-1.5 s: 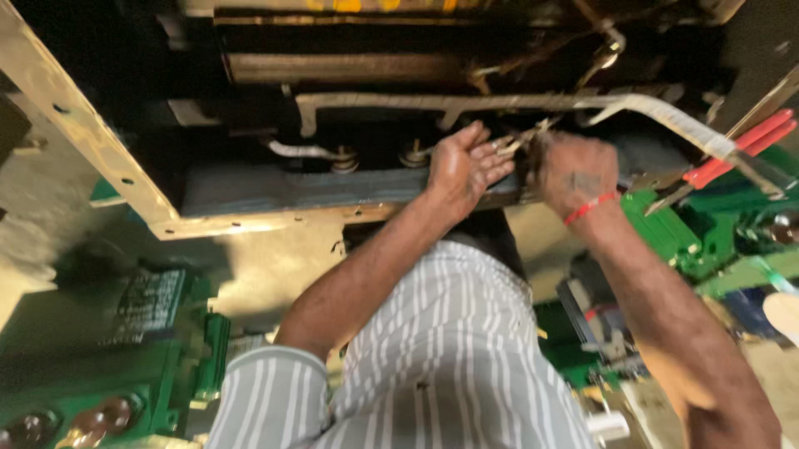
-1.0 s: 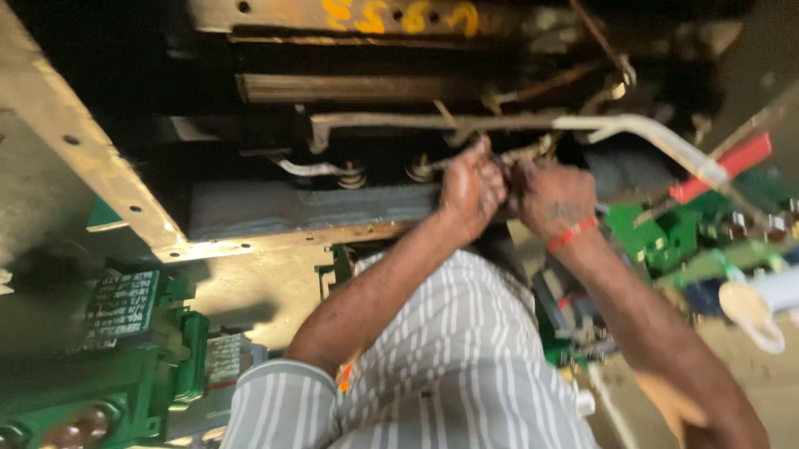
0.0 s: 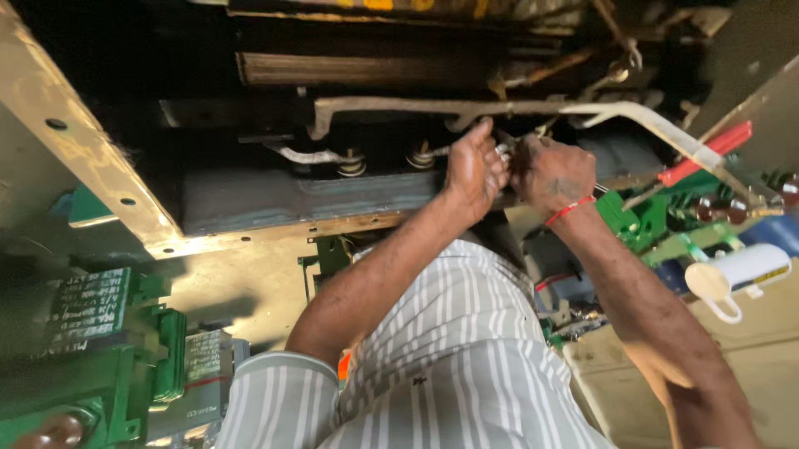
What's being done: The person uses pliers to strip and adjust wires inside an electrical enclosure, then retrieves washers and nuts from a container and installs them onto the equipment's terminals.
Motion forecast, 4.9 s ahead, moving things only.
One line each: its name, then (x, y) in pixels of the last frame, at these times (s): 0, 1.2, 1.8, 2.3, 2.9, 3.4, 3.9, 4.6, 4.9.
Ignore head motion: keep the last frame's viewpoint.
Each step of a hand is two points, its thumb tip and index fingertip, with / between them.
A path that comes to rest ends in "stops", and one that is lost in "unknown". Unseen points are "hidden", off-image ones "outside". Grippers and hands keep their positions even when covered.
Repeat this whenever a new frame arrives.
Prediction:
small pointed knife: (522, 145) hidden (523, 141) (600, 183) (550, 147) (531, 138) (507, 130) (550, 261) (560, 226)
paper-wrapped wire lead with bare ends: (514, 145) (529, 149) (514, 148) (524, 146) (516, 151) (502, 154) (496, 150) (534, 149) (535, 142)
left hand: (487, 122)/(484, 153) (493, 126)/(495, 141) (489, 128)/(495, 147) (509, 160)/(496, 128) (495, 160)/(500, 146) (459, 176)/(469, 168) (385, 252)/(386, 233) (513, 162)/(516, 137) (517, 143)/(508, 135)
right hand: (514, 177)/(529, 165) (530, 168)/(538, 169) (521, 172)/(533, 166) (593, 193)/(585, 203) (535, 166)/(552, 151) (517, 152)/(528, 142) (496, 152)/(506, 143) (542, 274)/(555, 244) (570, 241)/(570, 221)

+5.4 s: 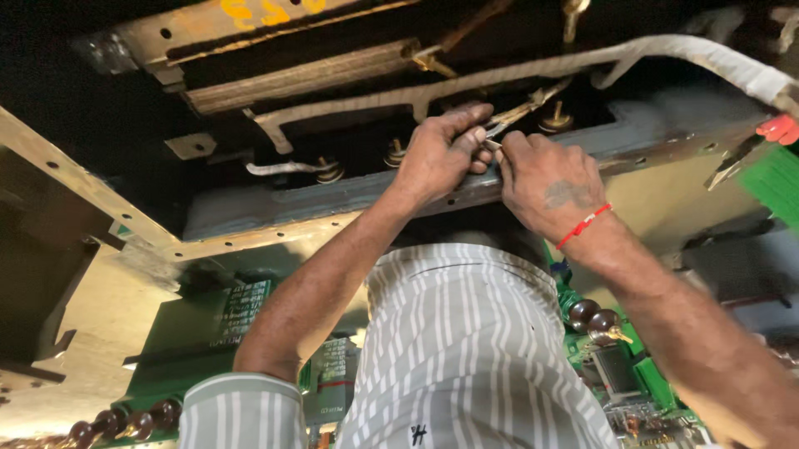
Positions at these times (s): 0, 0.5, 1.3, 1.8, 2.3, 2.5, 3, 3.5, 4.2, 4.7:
small pointed knife: (498, 147) (510, 142) (508, 130) (530, 113) (532, 115) (534, 115) (562, 225) (574, 135) (513, 136) (504, 128)
paper-wrapped wire lead with bare ends: (516, 114) (523, 107) (522, 106) (534, 102) (522, 113) (520, 116) (518, 107) stops
left hand: (483, 131)/(491, 104) (506, 109)/(512, 103) (471, 130)/(505, 107) (482, 132)/(504, 111) (476, 128)/(499, 117) (473, 135)/(489, 125) (390, 275)/(388, 264) (454, 139)/(459, 110) (474, 133)/(484, 113) (474, 141)/(493, 105)
right hand: (502, 158)/(517, 158) (521, 148)/(534, 145) (509, 139)/(523, 144) (519, 122)/(527, 125) (512, 126)/(523, 121) (525, 135)/(549, 131) (555, 232)/(572, 237) (585, 150)/(578, 121) (575, 153)/(536, 121) (553, 155)/(522, 111)

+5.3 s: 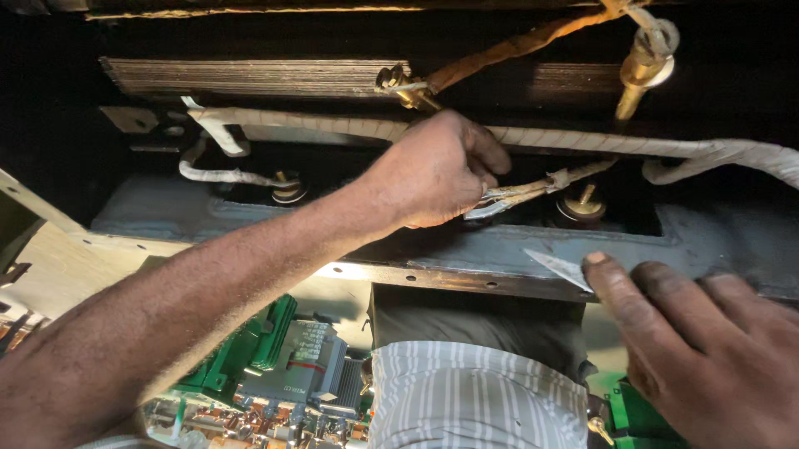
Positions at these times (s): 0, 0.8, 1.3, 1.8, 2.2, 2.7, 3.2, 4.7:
small pointed knife: (568, 272) (515, 206) (491, 201) (520, 200) (547, 199) (493, 221) (530, 206) (485, 211)
paper-wrapped wire lead with bare ends: (529, 191) (532, 186) (540, 182) (525, 189) (508, 194) (477, 201) (496, 194) (479, 193)
left hand: (486, 185)/(503, 170) (464, 198)/(481, 177) (469, 193)/(486, 163) (470, 193)/(489, 178) (466, 213)/(502, 150) (456, 213)/(501, 182) (459, 203)/(486, 160) (469, 196)/(483, 175)
right hand: (623, 324)/(594, 260) (573, 237)/(547, 192) (543, 234)/(513, 182) (527, 288)/(496, 242) (550, 218)/(546, 175) (509, 199)/(476, 170) (568, 208)/(533, 125) (510, 207)/(511, 184)

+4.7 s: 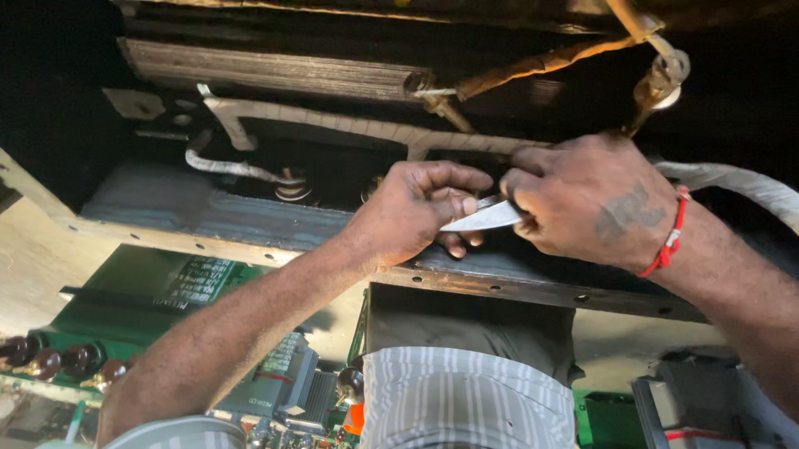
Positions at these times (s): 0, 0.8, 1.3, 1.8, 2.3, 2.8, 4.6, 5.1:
small pointed knife: (493, 218) (522, 210) (536, 206) (589, 306) (508, 237) (575, 227) hidden hidden
paper-wrapped wire lead with bare ends: (491, 201) (491, 213) (497, 202) (539, 191) (507, 204) (510, 198) (533, 186) (533, 187)
left hand: (478, 204)/(490, 185) (460, 201)/(482, 177) (472, 240)/(470, 205) (489, 229)/(510, 162) (460, 215)/(480, 175) (466, 231)/(473, 202) (462, 211)/(472, 195) (468, 209)/(469, 195)
right hand: (517, 216)/(520, 194) (541, 226)/(519, 175) (551, 222)/(539, 172) (586, 302)/(595, 242) (518, 235)/(528, 197) (542, 231)/(542, 187) unknown

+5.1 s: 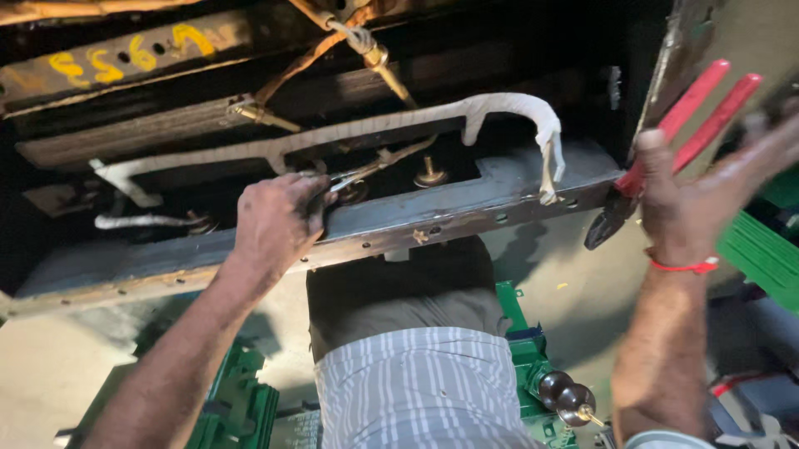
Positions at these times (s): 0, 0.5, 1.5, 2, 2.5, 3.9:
red-handled pliers: (668, 143) (663, 283) (353, 182) (322, 173) (290, 149) (292, 144)
paper-wrapped wire lead with bare ends: (377, 163) (382, 167) (370, 176) (369, 183) (356, 175) (372, 172)
left hand: (331, 195)/(329, 184) (334, 196)/(331, 187) (330, 206)/(314, 196) (324, 209)/(318, 204) (363, 260)/(321, 192) (339, 272)/(334, 219)
right hand: (658, 151)/(790, 111) (659, 219)/(691, 184) (383, 255)/(426, 197) (351, 209)/(355, 164) (326, 177)/(312, 114) (338, 169)/(313, 108)

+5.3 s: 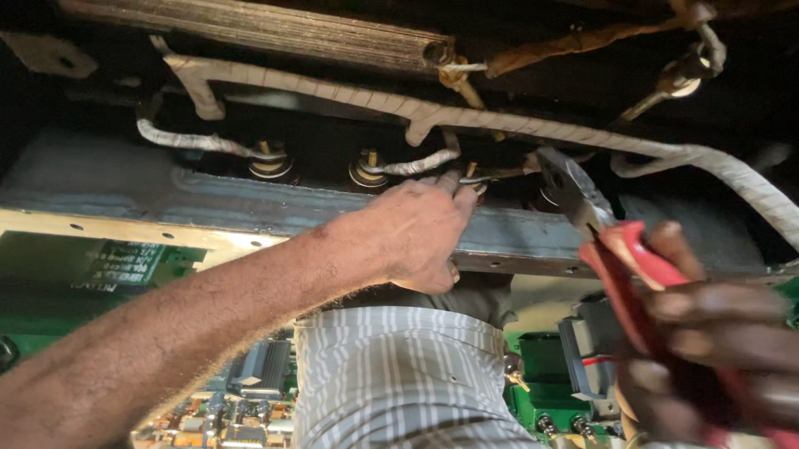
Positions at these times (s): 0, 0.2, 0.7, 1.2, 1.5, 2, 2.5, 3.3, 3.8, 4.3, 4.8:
red-handled pliers: (624, 268) (566, 231) (529, 302) (626, 322) (637, 316) (648, 336) (527, 375) outside outside hidden hidden
left hand: (439, 270)/(455, 196) (443, 271)/(451, 198) (448, 277)/(461, 182) (456, 284)/(485, 146) (462, 285)/(473, 155) (464, 267)/(438, 229) (465, 288)/(449, 260) (317, 289)/(301, 278) (381, 304)/(367, 295) (353, 340)/(344, 336) (382, 408)/(381, 407)
right hand: (542, 250)/(579, 225) (552, 253)/(595, 239) (528, 366)/(556, 380) (698, 412)/(739, 393) (693, 376)/(717, 347) (726, 387)/(725, 348) (570, 348)/(545, 328) (770, 195)/outside (788, 211)/outside unknown

